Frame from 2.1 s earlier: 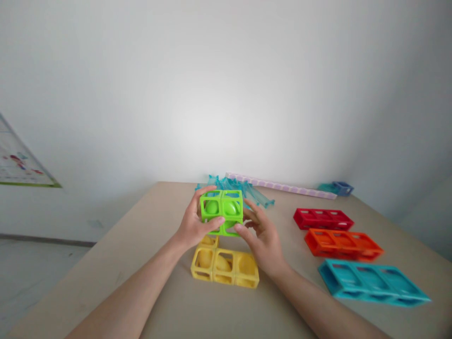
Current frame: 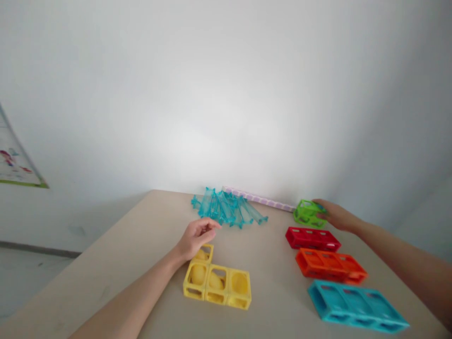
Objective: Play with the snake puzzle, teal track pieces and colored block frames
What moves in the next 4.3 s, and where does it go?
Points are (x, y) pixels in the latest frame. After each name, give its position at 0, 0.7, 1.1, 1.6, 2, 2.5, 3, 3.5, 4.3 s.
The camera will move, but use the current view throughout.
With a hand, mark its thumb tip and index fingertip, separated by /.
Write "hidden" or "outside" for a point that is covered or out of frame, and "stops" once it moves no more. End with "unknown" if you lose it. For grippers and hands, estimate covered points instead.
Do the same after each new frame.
yellow block frame: (215, 282) (212, 272) (217, 259) (220, 254) (223, 244) (224, 235) (225, 228) (227, 223) (227, 235)
left hand: (216, 230)/(220, 228) (215, 237)/(218, 242) (216, 244)/(222, 240) (210, 250)/(221, 225) (210, 244)/(213, 231) (210, 228)/(203, 216) (209, 224)/(209, 211) (204, 208)/(201, 207) (216, 221)/(215, 212)
right hand: (315, 199)/(313, 202) (224, 298)/(219, 252) (230, 265)/(218, 243) (232, 253)/(223, 249) (234, 243)/(232, 229) (241, 250)/(234, 231) (236, 244)/(234, 225) (238, 237)/(241, 219) (235, 236)/(222, 244)

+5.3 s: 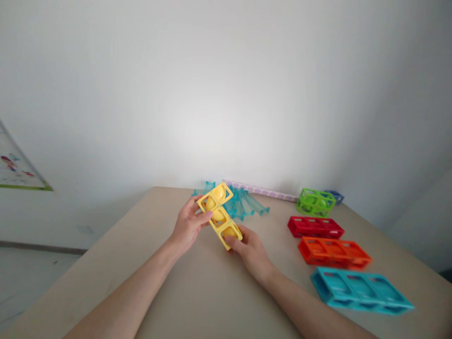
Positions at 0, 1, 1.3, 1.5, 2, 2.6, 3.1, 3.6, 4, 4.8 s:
yellow block frame: (220, 216) (231, 226) (230, 227) (229, 229) (225, 230) (217, 246) (216, 241) (221, 232) (223, 234) (220, 225)
left hand: (213, 212)/(207, 200) (218, 224)/(219, 207) (218, 225)/(220, 208) (220, 227)/(222, 212) (219, 220)/(220, 222) (215, 228)/(220, 226) (213, 230)/(219, 222) (217, 222)/(217, 215) (220, 224)/(219, 217) (215, 214)/(212, 210)
right hand: (226, 236)/(226, 235) (243, 226)/(243, 220) (242, 227)/(242, 220) (240, 225)/(242, 222) (240, 236)/(244, 225) (242, 275)/(238, 263) (242, 264)/(235, 251) (235, 244)/(237, 238) (231, 241)/(231, 228) (237, 230)/(234, 221)

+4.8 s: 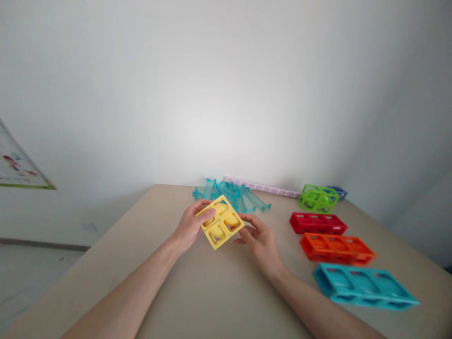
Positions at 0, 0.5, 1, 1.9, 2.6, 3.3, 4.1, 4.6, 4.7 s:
yellow block frame: (221, 221) (227, 230) (223, 229) (225, 233) (227, 233) (225, 226) (227, 223) (231, 226) (232, 226)
left hand: (216, 210)/(214, 206) (225, 229)/(218, 212) (226, 241)/(221, 214) (226, 241)/(224, 217) (229, 239)/(231, 219) (226, 229)/(222, 216) (228, 230)/(221, 212) (228, 238)/(224, 216) (227, 239)/(224, 217)
right hand: (238, 226)/(235, 217) (236, 229)/(240, 210) (233, 236)/(235, 216) (238, 228)/(236, 221) (243, 219)/(239, 225) (239, 227)/(241, 228) (238, 231)/(238, 229) (258, 217)/(254, 217) (259, 216)/(254, 217)

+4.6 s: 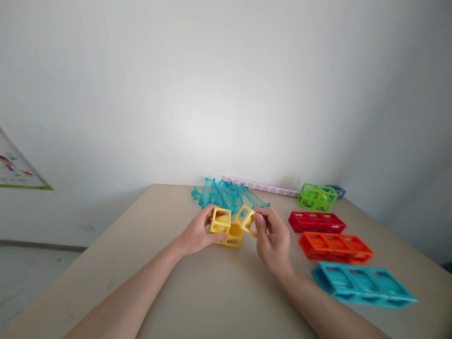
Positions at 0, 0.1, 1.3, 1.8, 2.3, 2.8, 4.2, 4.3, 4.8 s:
yellow block frame: (230, 226) (231, 226) (227, 229) (226, 225) (224, 227) (230, 233) (282, 196) stops
left hand: (226, 238)/(223, 215) (226, 239)/(223, 216) (224, 229)/(224, 213) (226, 234)/(220, 203) (225, 239)/(220, 201) (230, 250)/(229, 212) (225, 241)/(230, 217) stops
right hand: (257, 216)/(252, 216) (258, 215)/(253, 216) (239, 236)/(236, 210) (236, 231)/(240, 207) (230, 239)/(233, 212) (231, 240)/(229, 213) (306, 191)/(303, 185) (303, 190)/(300, 183) (285, 190)/(276, 185)

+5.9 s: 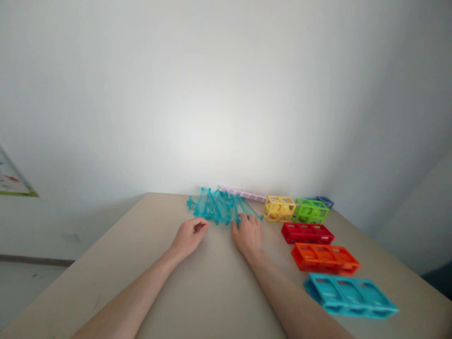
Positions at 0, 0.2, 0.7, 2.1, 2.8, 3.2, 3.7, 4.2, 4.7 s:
pile of teal track pieces: (222, 206) (222, 206) (220, 207) (199, 204) stops
clear teal track piece: hidden hidden hidden (212, 217) (210, 221) (215, 223) (206, 228) (204, 226) (205, 232)
clear teal track piece: hidden hidden hidden (232, 212) (235, 221) (231, 209) (217, 226) (221, 228) (219, 230)
clear teal track piece: hidden hidden hidden (223, 213) (227, 225) (227, 222) (225, 218) stops
left hand: (208, 226)/(210, 229) (208, 226)/(210, 229) (209, 229)/(212, 227) (199, 222)/(199, 218) (200, 230)/(203, 223) (204, 231)/(202, 232) (211, 219)/(212, 226) stops
right hand: (235, 222)/(239, 215) (235, 220)/(237, 218) (237, 216)/(245, 209) (231, 224)/(235, 222) (234, 231)/(237, 233) (240, 218)/(235, 224) (220, 224)/(215, 233) (217, 225)/(214, 235) (218, 225)/(213, 229)

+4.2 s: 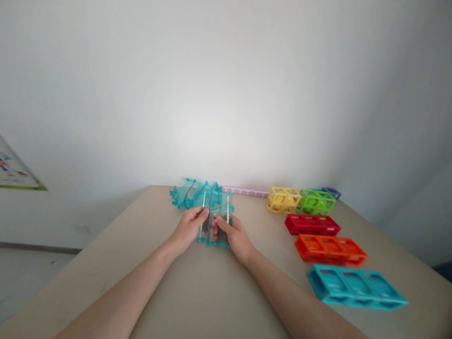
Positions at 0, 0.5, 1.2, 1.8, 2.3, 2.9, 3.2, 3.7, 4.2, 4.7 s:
clear teal track piece: (204, 217) (205, 222) (206, 223) (204, 226) (204, 224) (196, 219) (193, 219) (200, 224) stops
clear teal track piece: (221, 218) (219, 221) (217, 223) (213, 226) (212, 224) (219, 218) (216, 221) (214, 224) (211, 224) (209, 223)
left hand: (211, 210)/(212, 218) (212, 213)/(210, 217) (211, 216)/(207, 205) (209, 217)/(208, 201) (207, 215)/(206, 200) (193, 202)/(194, 193) (196, 203)/(197, 192) (205, 212)/(206, 198) stops
right hand: (217, 216)/(215, 226) (218, 216)/(214, 220) (211, 226)/(214, 218) (209, 230)/(208, 220) (210, 229)/(209, 217) (218, 218)/(216, 214) (213, 223)/(214, 213) (209, 227)/(209, 217) (208, 230)/(207, 219) (204, 233)/(206, 220)

